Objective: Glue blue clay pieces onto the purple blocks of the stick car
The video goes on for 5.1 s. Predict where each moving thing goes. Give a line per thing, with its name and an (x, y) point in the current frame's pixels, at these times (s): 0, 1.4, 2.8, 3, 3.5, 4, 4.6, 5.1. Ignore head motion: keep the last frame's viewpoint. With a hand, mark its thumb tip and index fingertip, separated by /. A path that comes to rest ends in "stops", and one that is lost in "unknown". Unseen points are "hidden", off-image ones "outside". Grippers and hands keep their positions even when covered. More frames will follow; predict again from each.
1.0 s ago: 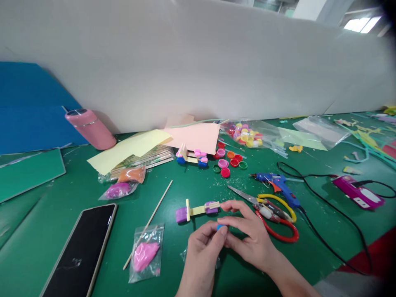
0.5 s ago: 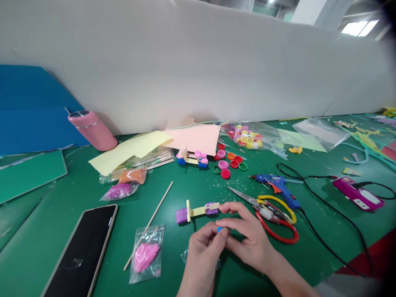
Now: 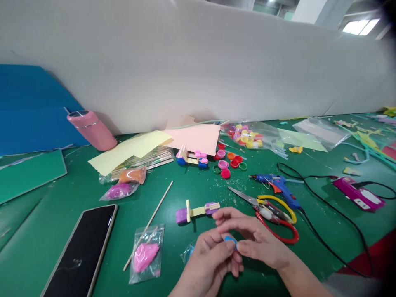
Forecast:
small blue clay piece: (230, 240) (232, 242) (227, 227) (228, 230) stops
left hand: (235, 237)/(237, 247) (235, 237)/(234, 239) (224, 225)/(228, 238) (224, 224)/(228, 241) (227, 225)/(230, 240) (228, 227)/(231, 239) (223, 223)/(229, 238) (227, 228)/(231, 239)
right hand: (240, 249)/(220, 233) (230, 256)/(219, 236) (227, 238)/(219, 218) (227, 237)/(220, 225) stops

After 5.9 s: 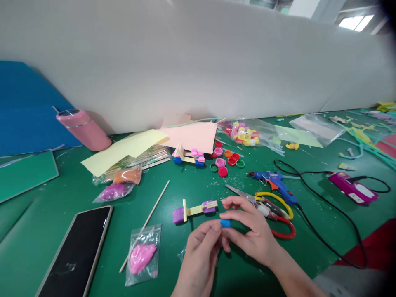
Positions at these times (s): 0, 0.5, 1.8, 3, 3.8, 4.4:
small blue clay piece: (226, 224) (225, 222) (224, 227) (231, 235) (227, 233) (226, 233)
blue hot glue gun: (274, 181) (274, 181) (274, 181) (255, 192) (243, 195) (241, 198)
left hand: (221, 223)/(227, 231) (223, 224)/(228, 223) (223, 226)/(229, 227) (232, 244)/(235, 237) (225, 241)/(229, 241) (226, 239)/(229, 241)
right hand: (226, 229)/(220, 219) (229, 228)/(223, 220) (286, 189)/(289, 180) (260, 211)/(253, 205) (250, 214)/(246, 209) (249, 216)/(243, 209)

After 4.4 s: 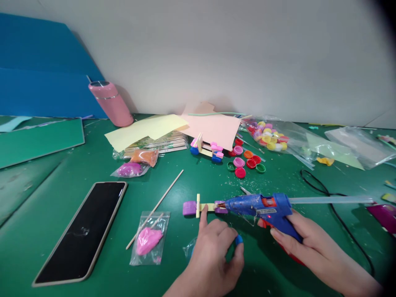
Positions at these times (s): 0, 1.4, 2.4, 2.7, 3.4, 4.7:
blue hot glue gun: (268, 209) (267, 210) (267, 210) (265, 205) (266, 210) (301, 192)
left hand: (238, 246)/(240, 249) (237, 247)/(241, 250) (237, 249)/(241, 252) (237, 247)/(242, 249) (238, 247)/(241, 251) (239, 231)/(238, 237)
right hand: (272, 230)/(262, 220) (274, 234)/(263, 222) (272, 230)/(265, 224) (270, 224)/(264, 224) (272, 232)/(263, 225) (238, 248)/(243, 241)

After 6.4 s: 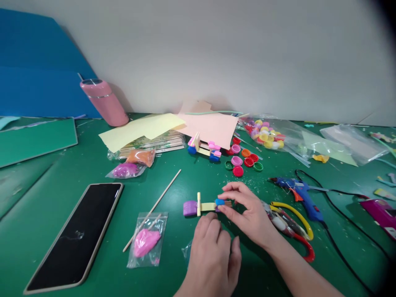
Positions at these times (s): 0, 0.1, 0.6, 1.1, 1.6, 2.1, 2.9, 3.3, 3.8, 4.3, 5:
left hand: (232, 239)/(234, 246) (232, 239)/(232, 246) (231, 237)/(228, 240) (230, 238)/(227, 238) (229, 239)/(228, 236) (230, 237)/(229, 240) (231, 236)/(228, 235) stops
right hand: (222, 207)/(218, 199) (222, 207)/(217, 200) (222, 207)/(215, 201) (222, 206)/(216, 200) (221, 209)/(215, 196) (227, 197)/(220, 192) (216, 200)/(213, 191) (217, 199)/(213, 190) (216, 199)/(213, 192) (230, 188)/(223, 183) (219, 199)/(213, 188)

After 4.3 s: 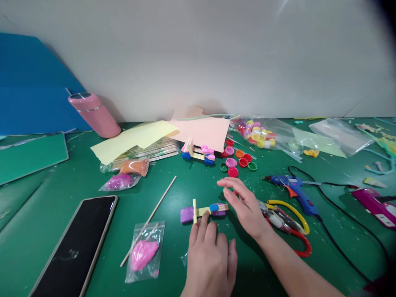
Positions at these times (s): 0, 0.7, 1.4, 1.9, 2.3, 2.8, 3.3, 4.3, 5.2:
left hand: (230, 241)/(227, 243) (229, 240)/(226, 240) (229, 240)/(226, 240) (229, 240)/(226, 242) (229, 241)/(227, 244) (225, 240)/(225, 232) (226, 241)/(227, 227) (226, 240)/(228, 233) (225, 239)/(225, 232)
right hand: (225, 192)/(217, 187) (214, 203)/(208, 193) (214, 203)/(208, 193) (221, 197)/(215, 189) (229, 209)/(223, 195) (231, 216)/(223, 202) (228, 224)/(218, 207) (221, 211)/(214, 199) (215, 210)/(208, 204)

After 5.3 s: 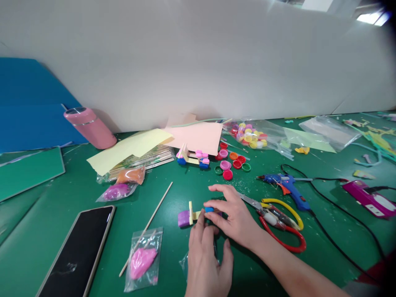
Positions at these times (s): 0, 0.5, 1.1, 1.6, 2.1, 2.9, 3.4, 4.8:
left hand: (221, 240)/(222, 233) (220, 241)/(220, 231) (221, 240)/(222, 234) (220, 241)/(220, 230) (220, 240)/(217, 224) (221, 240)/(222, 237) (220, 242)/(220, 228) (221, 241)/(220, 239)
right hand: (209, 213)/(203, 207) (210, 214)/(203, 204) (211, 213)/(206, 208) (210, 215)/(206, 205) (211, 216)/(206, 205) (244, 192)/(243, 203) (210, 215)/(201, 210) (246, 189)/(247, 198)

